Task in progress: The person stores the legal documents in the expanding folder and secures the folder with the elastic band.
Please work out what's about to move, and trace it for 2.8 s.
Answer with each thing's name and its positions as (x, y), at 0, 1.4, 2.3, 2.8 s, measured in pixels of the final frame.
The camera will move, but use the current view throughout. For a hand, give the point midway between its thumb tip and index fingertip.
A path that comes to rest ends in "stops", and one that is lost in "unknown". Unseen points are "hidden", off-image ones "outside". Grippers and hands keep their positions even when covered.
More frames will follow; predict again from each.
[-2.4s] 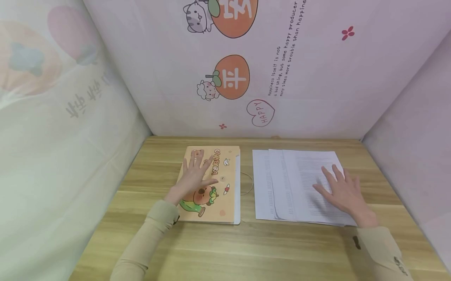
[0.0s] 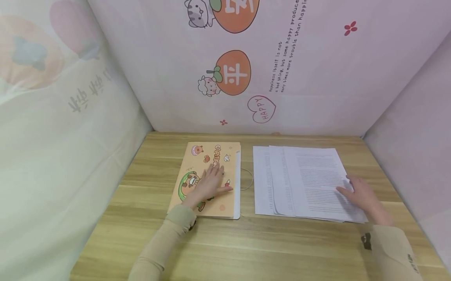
right hand: (346, 181) (353, 190) (351, 195) (352, 196)

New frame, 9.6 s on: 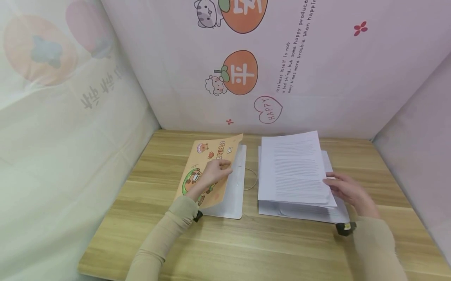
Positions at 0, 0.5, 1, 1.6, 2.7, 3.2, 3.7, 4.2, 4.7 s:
bunch of white printed documents: (293, 169) (283, 167) (272, 167) (261, 168) (247, 170) (242, 170) stops
right hand: (327, 178) (315, 176) (304, 175) (294, 175) (280, 174) (272, 174) (269, 174) (267, 175) (263, 175)

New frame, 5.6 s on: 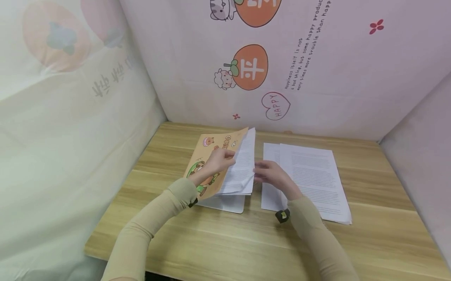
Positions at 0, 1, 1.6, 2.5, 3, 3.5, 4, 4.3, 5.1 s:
bunch of white printed documents: (239, 168) (236, 169) (234, 170) (231, 174) (229, 176) (227, 177) (232, 176) stops
right hand: (258, 167) (247, 170) (247, 167) (244, 165) (239, 165) (238, 164) (255, 163) (268, 164) (305, 169)

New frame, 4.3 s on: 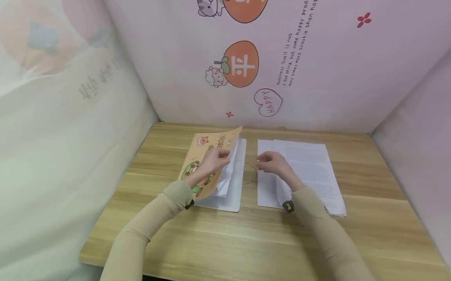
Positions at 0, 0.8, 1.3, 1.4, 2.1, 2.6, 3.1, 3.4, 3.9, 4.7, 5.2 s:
right hand: (261, 161) (299, 165) (314, 167) (317, 168) (336, 176) (338, 181) (338, 183) stops

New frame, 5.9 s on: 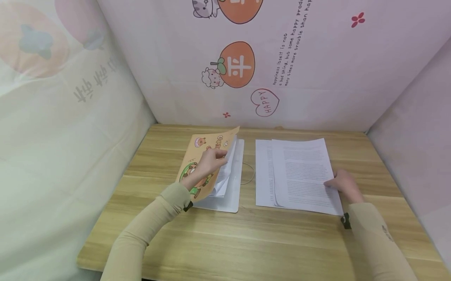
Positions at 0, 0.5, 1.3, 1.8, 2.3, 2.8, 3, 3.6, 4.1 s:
bunch of white printed documents: (304, 174) (304, 174) (305, 174) (305, 172) (304, 169) (300, 169) (295, 168) (285, 165) (275, 163)
right hand: (336, 184) (341, 182) (339, 180) (338, 179) (336, 178) (331, 176) (327, 175) (316, 173) (307, 171)

